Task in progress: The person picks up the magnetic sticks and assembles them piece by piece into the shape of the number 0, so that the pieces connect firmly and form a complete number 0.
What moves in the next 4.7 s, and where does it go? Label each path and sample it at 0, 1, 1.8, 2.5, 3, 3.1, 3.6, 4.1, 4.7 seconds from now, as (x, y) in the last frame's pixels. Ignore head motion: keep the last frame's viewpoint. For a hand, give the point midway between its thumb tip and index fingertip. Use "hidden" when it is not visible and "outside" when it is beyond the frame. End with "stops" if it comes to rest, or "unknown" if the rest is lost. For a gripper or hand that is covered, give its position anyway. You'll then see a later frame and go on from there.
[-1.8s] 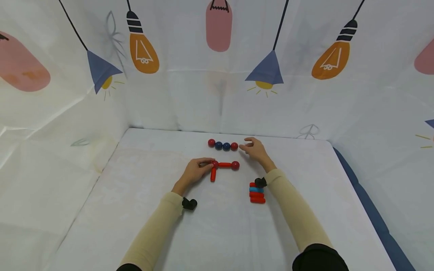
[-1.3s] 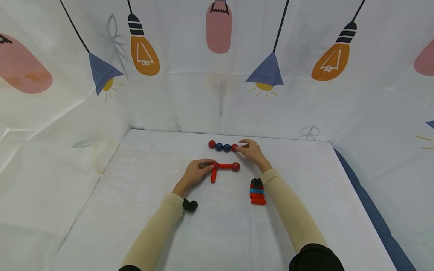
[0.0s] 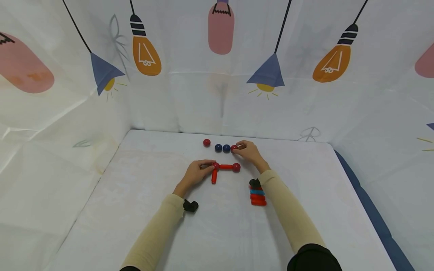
red magnetic ball: (234, 148) (232, 149) (231, 152) (220, 172) (215, 184) stops
right hand: (236, 149) (234, 149) (232, 153) (220, 174) (215, 187) stops

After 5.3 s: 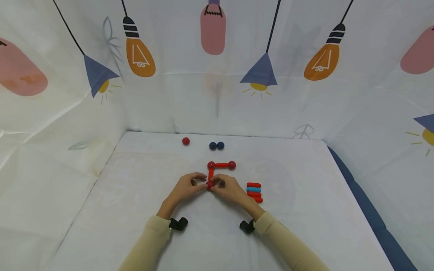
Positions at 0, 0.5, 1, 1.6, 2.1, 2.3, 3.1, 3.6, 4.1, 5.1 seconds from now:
red magnetic stick: (254, 184) (254, 184) (254, 184) (254, 184) (254, 184) (254, 184) (252, 180) (241, 182) (236, 184) (228, 184)
right hand: (211, 187) (213, 185) (236, 175) (256, 181) (258, 186) (258, 186) (254, 183) (243, 185) (238, 186) (230, 187)

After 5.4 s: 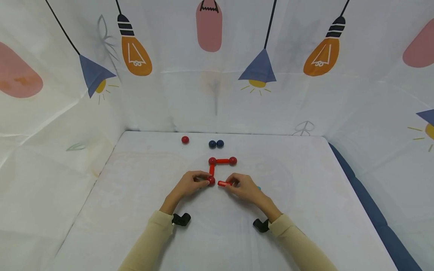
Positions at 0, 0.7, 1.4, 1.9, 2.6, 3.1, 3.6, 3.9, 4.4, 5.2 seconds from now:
red magnetic stick: (224, 184) (220, 184) (218, 188) (214, 190) (210, 192) stops
right hand: (226, 187) (223, 188) (221, 193) (214, 195) (213, 194) (216, 187) (218, 175) (220, 164) (222, 150) (222, 141)

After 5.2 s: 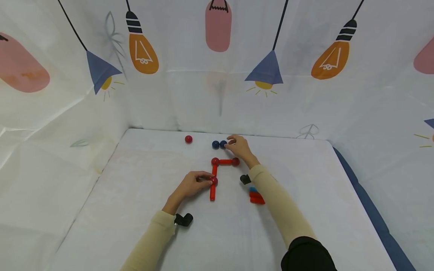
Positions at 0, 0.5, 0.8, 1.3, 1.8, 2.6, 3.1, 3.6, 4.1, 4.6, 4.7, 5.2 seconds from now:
dark blue magnetic ball: (223, 145) (223, 144) (223, 144) (225, 145) (225, 148) (229, 161) (225, 179) (222, 195) (184, 206) stops
right hand: (226, 142) (225, 143) (225, 144) (226, 144) (227, 148) (229, 163) (224, 180) (218, 197) (216, 204) (198, 221) (198, 219) (200, 217)

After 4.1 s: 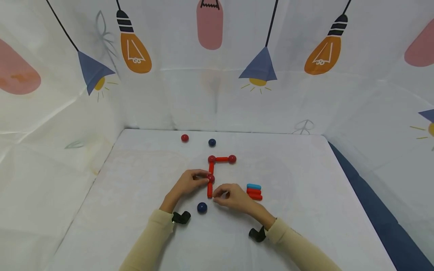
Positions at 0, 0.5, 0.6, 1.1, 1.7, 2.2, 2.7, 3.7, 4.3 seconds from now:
dark blue magnetic ball: (202, 208) (202, 208) (202, 208) (202, 208) (202, 208) (202, 208) (202, 208) (182, 209) (202, 208)
left hand: (209, 179) (209, 179) (209, 179) (210, 179) (210, 178) (199, 175) (168, 167) (179, 171) (206, 175)
right hand: (212, 202) (195, 219) (195, 217) (197, 215) (197, 212) (191, 208) (174, 202) (181, 214) (201, 213)

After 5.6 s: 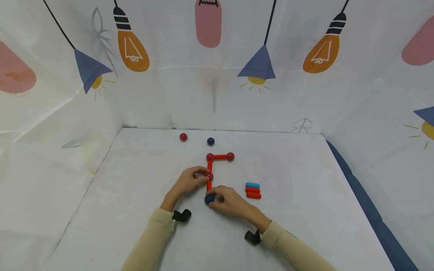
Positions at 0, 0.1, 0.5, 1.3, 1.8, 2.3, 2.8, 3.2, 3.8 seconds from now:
light blue magnetic stick: (252, 184) (252, 184) (252, 184) (252, 184) (252, 184) (251, 182) (237, 186) (227, 192) (224, 194)
right hand: (208, 203) (208, 203) (212, 201) (260, 183) (258, 187) (257, 186) (242, 190) (231, 196) (227, 197)

